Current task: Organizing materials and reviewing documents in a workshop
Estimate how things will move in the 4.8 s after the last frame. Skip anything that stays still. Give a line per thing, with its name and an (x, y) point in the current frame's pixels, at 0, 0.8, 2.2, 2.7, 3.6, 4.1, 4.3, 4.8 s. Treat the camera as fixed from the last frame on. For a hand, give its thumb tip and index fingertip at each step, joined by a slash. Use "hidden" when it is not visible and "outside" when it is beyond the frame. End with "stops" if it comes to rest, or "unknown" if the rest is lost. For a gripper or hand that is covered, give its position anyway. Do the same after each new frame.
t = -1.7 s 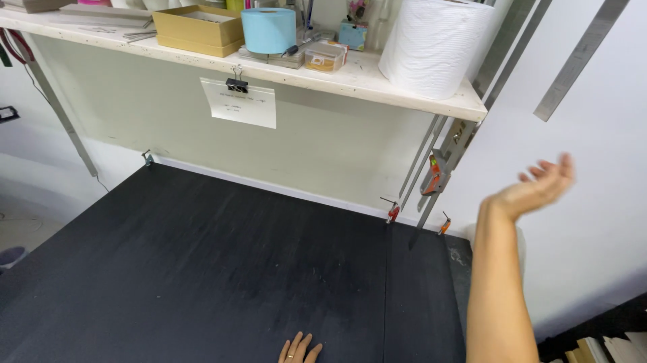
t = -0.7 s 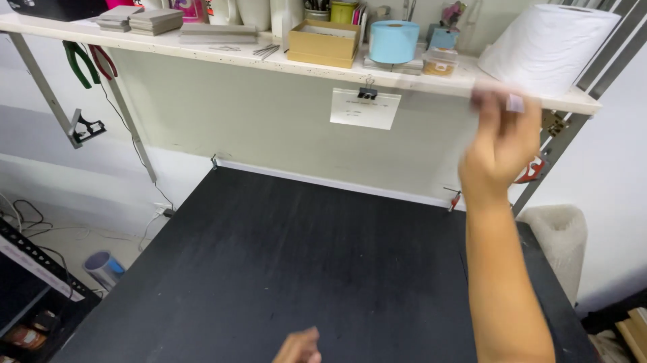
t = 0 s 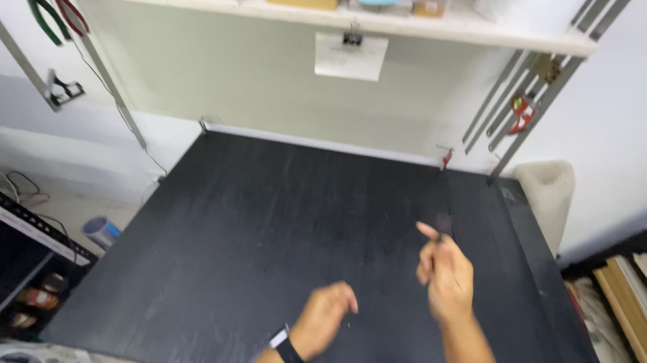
black pen: (440, 239) (336, 266) outside outside hidden hidden hidden hidden
left hand: (348, 287)/(352, 305) (330, 266)/(333, 283) outside outside unknown
right hand: (429, 246)/(413, 230) (350, 261)/(344, 259) outside outside unknown

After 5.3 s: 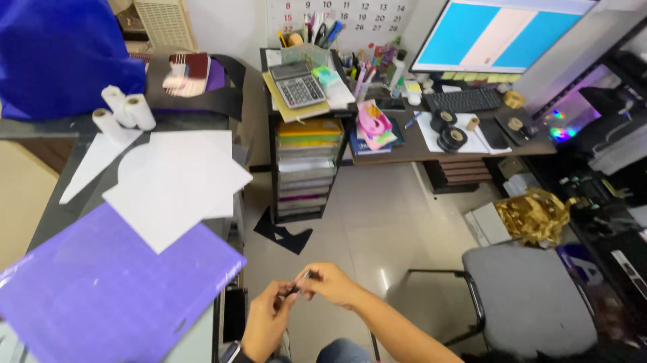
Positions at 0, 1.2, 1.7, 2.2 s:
black pen: (298, 283) (403, 96) (405, 83) hidden
blue pen: (412, 121) hidden (400, 91) (363, 86)
left hand: (294, 294)/(294, 289) (329, 170)/(330, 175) (333, 171)/(335, 175) (327, 176)/(328, 180)
right hand: (298, 281)/(297, 282) (401, 95)/(407, 90) (402, 83)/(410, 73) (361, 87)/(363, 84)

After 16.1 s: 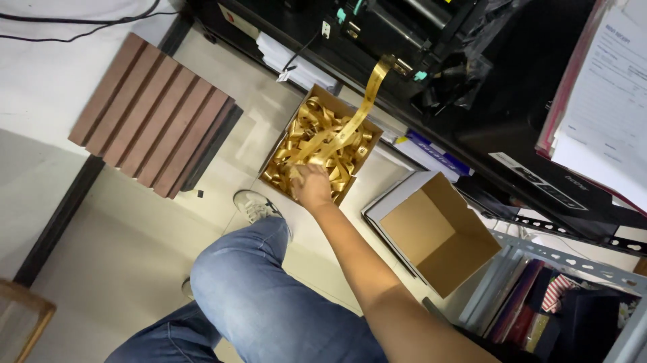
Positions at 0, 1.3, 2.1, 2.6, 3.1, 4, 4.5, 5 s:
cardboard box of gold ribbon: (321, 144) (306, 172) (306, 172) (306, 172) (306, 172) hidden hidden hidden
empty white cardboard box: (433, 232) (413, 199) (253, 301) (253, 301) (253, 301) hidden hidden hidden
right hand: (293, 178)/(295, 168) (358, 200)/(363, 193) (236, 280)/(238, 237) outside outside outside outside outside

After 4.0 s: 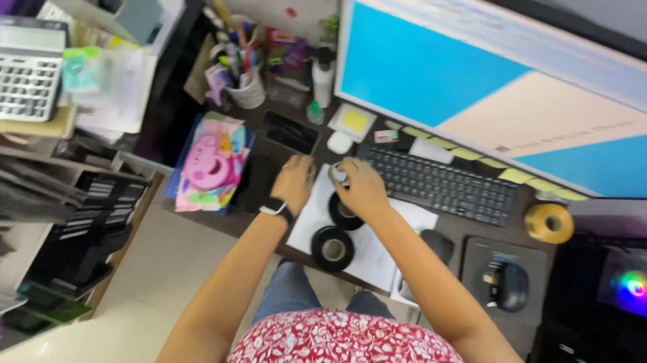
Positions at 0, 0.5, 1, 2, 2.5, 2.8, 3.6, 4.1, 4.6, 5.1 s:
wide tan cardboard core: (339, 174) (327, 169) (314, 168) (314, 168) (314, 168) (314, 168) (314, 168) hidden hidden hidden
left hand: (312, 171)/(312, 162) (311, 164)/(314, 148) (213, 250)/(216, 233) outside outside outside outside outside outside outside
right hand: (337, 180)/(342, 171) (322, 176)/(330, 160) (272, 221)/(266, 219) outside outside outside outside outside outside outside

